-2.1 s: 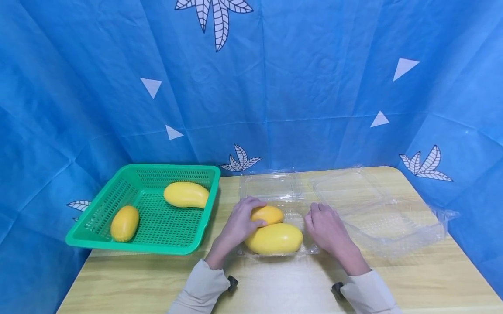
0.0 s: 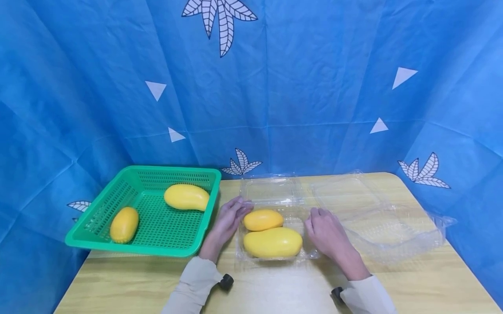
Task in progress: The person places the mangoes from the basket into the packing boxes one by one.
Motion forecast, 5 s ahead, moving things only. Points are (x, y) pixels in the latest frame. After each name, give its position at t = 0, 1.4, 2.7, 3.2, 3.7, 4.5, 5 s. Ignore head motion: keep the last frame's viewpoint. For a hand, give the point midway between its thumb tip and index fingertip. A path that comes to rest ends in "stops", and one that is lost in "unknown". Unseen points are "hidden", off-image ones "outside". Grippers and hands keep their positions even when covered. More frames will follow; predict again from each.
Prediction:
clear plastic clamshell box: (274, 222) (274, 216) (269, 207) stops
small orange-yellow mango: (263, 220) (263, 220) (259, 199) stops
large yellow mango: (273, 242) (273, 242) (267, 218) stops
left hand: (238, 199) (240, 190) (241, 196) (248, 204) (248, 206) (248, 210) (275, 229)
right hand: (307, 223) (307, 220) (298, 197) (299, 197) (302, 199) (305, 212) (303, 213)

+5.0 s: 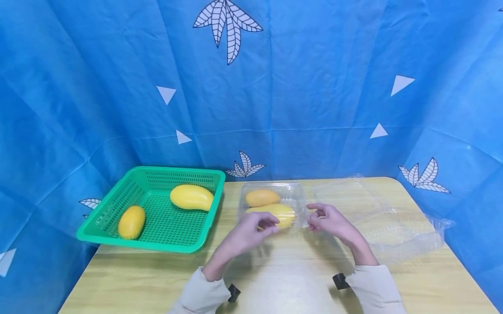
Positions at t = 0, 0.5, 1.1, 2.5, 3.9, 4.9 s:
clear plastic clamshell box: (272, 206) (272, 206) (271, 205) (270, 195) stops
small orange-yellow mango: (263, 198) (262, 198) (262, 196) (262, 186) stops
large yellow mango: (270, 216) (270, 216) (269, 213) (269, 204) stops
left hand: (277, 228) (295, 239) (294, 224) (296, 212) (299, 213) (290, 222)

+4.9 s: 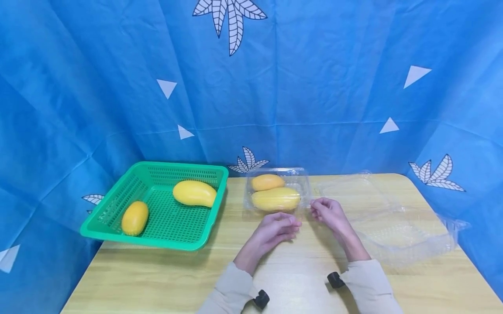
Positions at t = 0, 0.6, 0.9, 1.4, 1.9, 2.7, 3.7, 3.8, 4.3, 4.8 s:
left hand: (294, 221) (273, 214) (256, 196) (241, 193) (245, 198) stops
right hand: (309, 205) (309, 203) (310, 203) (310, 203) (311, 203) (311, 203) (285, 215) (280, 217) (262, 219) (254, 212)

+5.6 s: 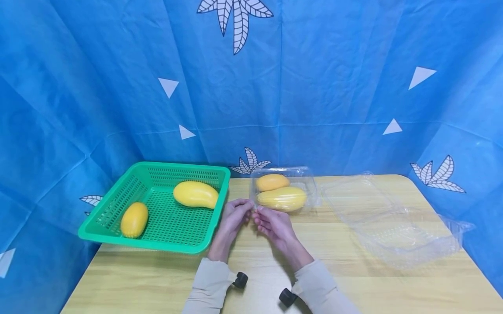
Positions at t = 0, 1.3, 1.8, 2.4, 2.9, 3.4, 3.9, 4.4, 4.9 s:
right hand: (252, 211) (253, 211) (263, 219) (290, 213) (338, 191) (373, 193) (395, 199) (423, 202) (430, 216)

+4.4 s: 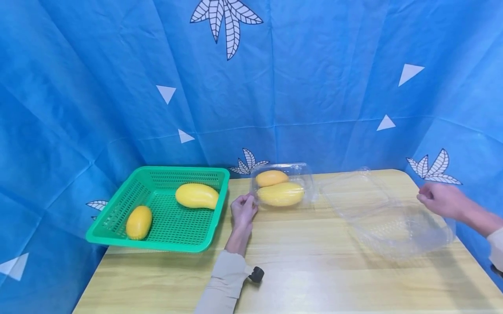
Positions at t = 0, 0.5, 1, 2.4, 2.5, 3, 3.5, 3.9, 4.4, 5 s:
clear plastic clamshell box: (283, 185) (281, 184) (281, 184) (295, 182) (297, 182) (304, 181) (315, 181) (325, 181) (338, 181) (356, 181)
clear plastic clamshell box: (385, 214) (390, 222) (390, 229) (402, 239) (402, 240) (407, 248) (406, 257) (401, 261) (392, 262) (391, 263)
small orange-yellow mango: (272, 178) (270, 178) (270, 179) (284, 175) (286, 175) (293, 174) (302, 174) (313, 174) (324, 173) (341, 174)
large yellow mango: (281, 194) (279, 193) (279, 194) (293, 191) (295, 190) (303, 189) (312, 189) (323, 189) (335, 189) (354, 189)
left hand: (250, 202) (250, 201) (253, 202) (268, 196) (269, 196) (276, 194) (286, 194) (297, 196) (307, 197) (326, 197)
right hand: (419, 196) (426, 210) (432, 223) (459, 247) (459, 249) (469, 260) (472, 273) (471, 275) (460, 279) (456, 282)

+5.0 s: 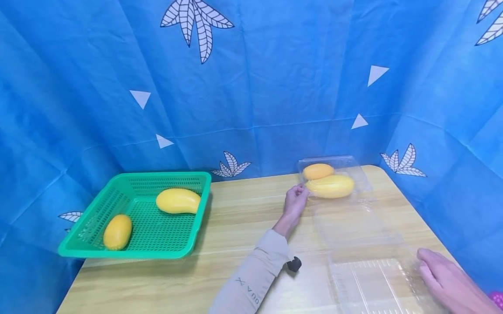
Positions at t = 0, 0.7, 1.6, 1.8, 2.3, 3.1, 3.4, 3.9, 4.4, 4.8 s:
clear plastic clamshell box: (365, 255) (348, 257) (312, 258) (302, 257) (289, 254) (279, 235) (275, 228) (270, 220) (266, 220) (265, 219)
left hand: (305, 195) (294, 187) (243, 171) (221, 163) (186, 159) (180, 169) (182, 182) (180, 192) (178, 206) (176, 210)
right hand: (423, 268) (405, 270) (364, 270) (352, 268) (335, 261) (318, 238) (311, 229) (302, 221) (297, 219) (296, 218)

